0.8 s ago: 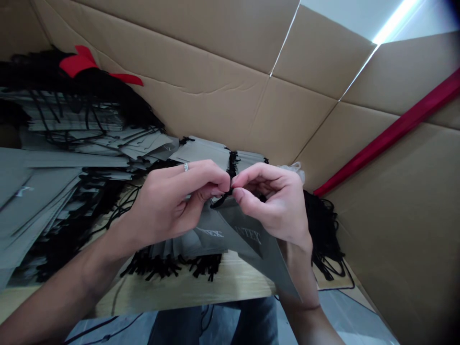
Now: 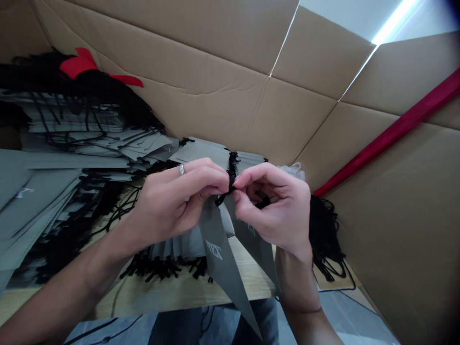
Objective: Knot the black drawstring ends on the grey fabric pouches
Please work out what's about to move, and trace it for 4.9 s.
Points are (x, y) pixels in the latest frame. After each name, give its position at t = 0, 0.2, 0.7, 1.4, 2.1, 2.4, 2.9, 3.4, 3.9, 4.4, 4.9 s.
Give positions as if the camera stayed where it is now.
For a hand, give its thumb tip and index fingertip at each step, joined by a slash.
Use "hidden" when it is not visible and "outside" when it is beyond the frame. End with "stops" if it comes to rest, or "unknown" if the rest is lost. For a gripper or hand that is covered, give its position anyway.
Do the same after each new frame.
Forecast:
grey INTEX drawstring pouch: (223, 261) (227, 282) (196, 250) (187, 269) (200, 230) (204, 236) (208, 239) (187, 275) (215, 237) (220, 242) (210, 261)
grey INTEX drawstring pouch: (257, 244) (252, 239) (258, 250) (254, 245) (253, 244) (264, 242) (265, 243) (265, 241) (266, 243) (268, 245) (258, 235)
left hand: (214, 182)/(226, 196) (221, 184)/(229, 192) (226, 200)/(234, 198) (225, 194)/(226, 200) (224, 188)/(222, 201) (220, 193)/(222, 210) (217, 193)/(216, 214) (212, 206)/(197, 228) (219, 190)/(221, 203) (231, 190)/(225, 200) (222, 197)/(214, 222)
right hand: (234, 195)/(233, 191) (236, 190)/(236, 186) (239, 189)/(235, 187) (238, 190)/(236, 187) (233, 197)/(230, 169) (226, 200)/(228, 196) (221, 208)/(227, 203) (218, 218)/(232, 209) (219, 201)/(228, 198) (224, 200)/(232, 203) (217, 212)/(230, 202)

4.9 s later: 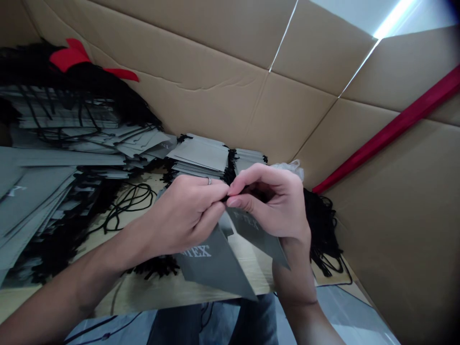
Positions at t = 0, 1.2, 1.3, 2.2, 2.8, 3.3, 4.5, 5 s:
grey INTEX drawstring pouch: (208, 259) (188, 267) (189, 258) (210, 267) (217, 245) (226, 233) (206, 247) (225, 277)
grey INTEX drawstring pouch: (257, 232) (257, 233) (256, 233) (249, 236) (264, 244) (274, 237) (261, 238) (252, 248)
left hand: (221, 194)/(213, 219) (221, 196)/(214, 203) (225, 192)/(223, 194) (221, 184)/(216, 207) (227, 190)/(221, 207) (232, 184)/(228, 205) (213, 192)/(210, 209) (203, 201)/(207, 230)
right hand: (215, 209)/(229, 199) (223, 195)/(233, 184) (224, 192)/(231, 183) (216, 192)/(234, 193) (222, 188)/(240, 192) (236, 183)/(248, 172) (223, 195)/(227, 192) (227, 222)/(226, 198)

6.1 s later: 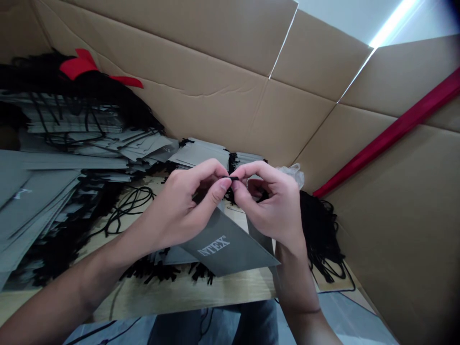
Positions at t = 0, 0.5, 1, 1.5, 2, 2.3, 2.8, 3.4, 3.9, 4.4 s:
grey INTEX drawstring pouch: (221, 244) (218, 251) (221, 251) (231, 241) (237, 237) (219, 248) (212, 260) (235, 228) (215, 175) (201, 161)
grey INTEX drawstring pouch: (262, 238) (261, 245) (252, 240) (267, 234) (255, 214) (266, 235) (266, 243) (290, 236) (286, 234) (278, 254)
left hand: (230, 182)/(228, 194) (228, 184)/(223, 202) (228, 189)/(222, 209) (232, 189)/(226, 204) (226, 192)/(233, 200) (220, 197)/(225, 211) (220, 194)/(224, 214) (223, 191)/(225, 197) (194, 141)/(185, 139) (172, 126)/(163, 127)
right hand: (234, 183)/(230, 183) (236, 186)/(234, 184) (228, 180)/(239, 189) (234, 190)/(244, 176) (228, 186)/(231, 188) (227, 185)/(232, 188) (236, 185)/(239, 183) (259, 170)/(257, 172) (253, 177)/(260, 178) (236, 198)/(229, 191)

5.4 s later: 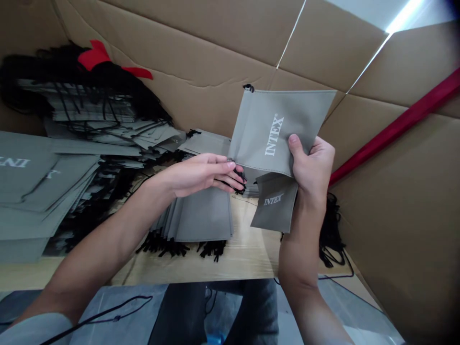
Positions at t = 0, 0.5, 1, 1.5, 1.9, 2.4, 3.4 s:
grey INTEX drawstring pouch: (279, 130) (281, 130) (282, 130) (267, 139) (259, 144) (229, 156) (213, 176)
grey INTEX drawstring pouch: (275, 202) (277, 204) (278, 204) (279, 206) (278, 213) (272, 207) (258, 202)
left hand: (245, 165)/(242, 174) (241, 182)/(240, 181) (240, 183)/(236, 184) (239, 192)/(237, 185) (229, 160)/(216, 165) (203, 158)/(197, 162) (189, 169)/(200, 166)
right hand: (287, 132)/(286, 137) (290, 132)/(289, 135) (291, 133)/(289, 135) (277, 137)/(276, 135) (270, 142)/(270, 143) (249, 163)/(260, 169) (246, 166)/(238, 170)

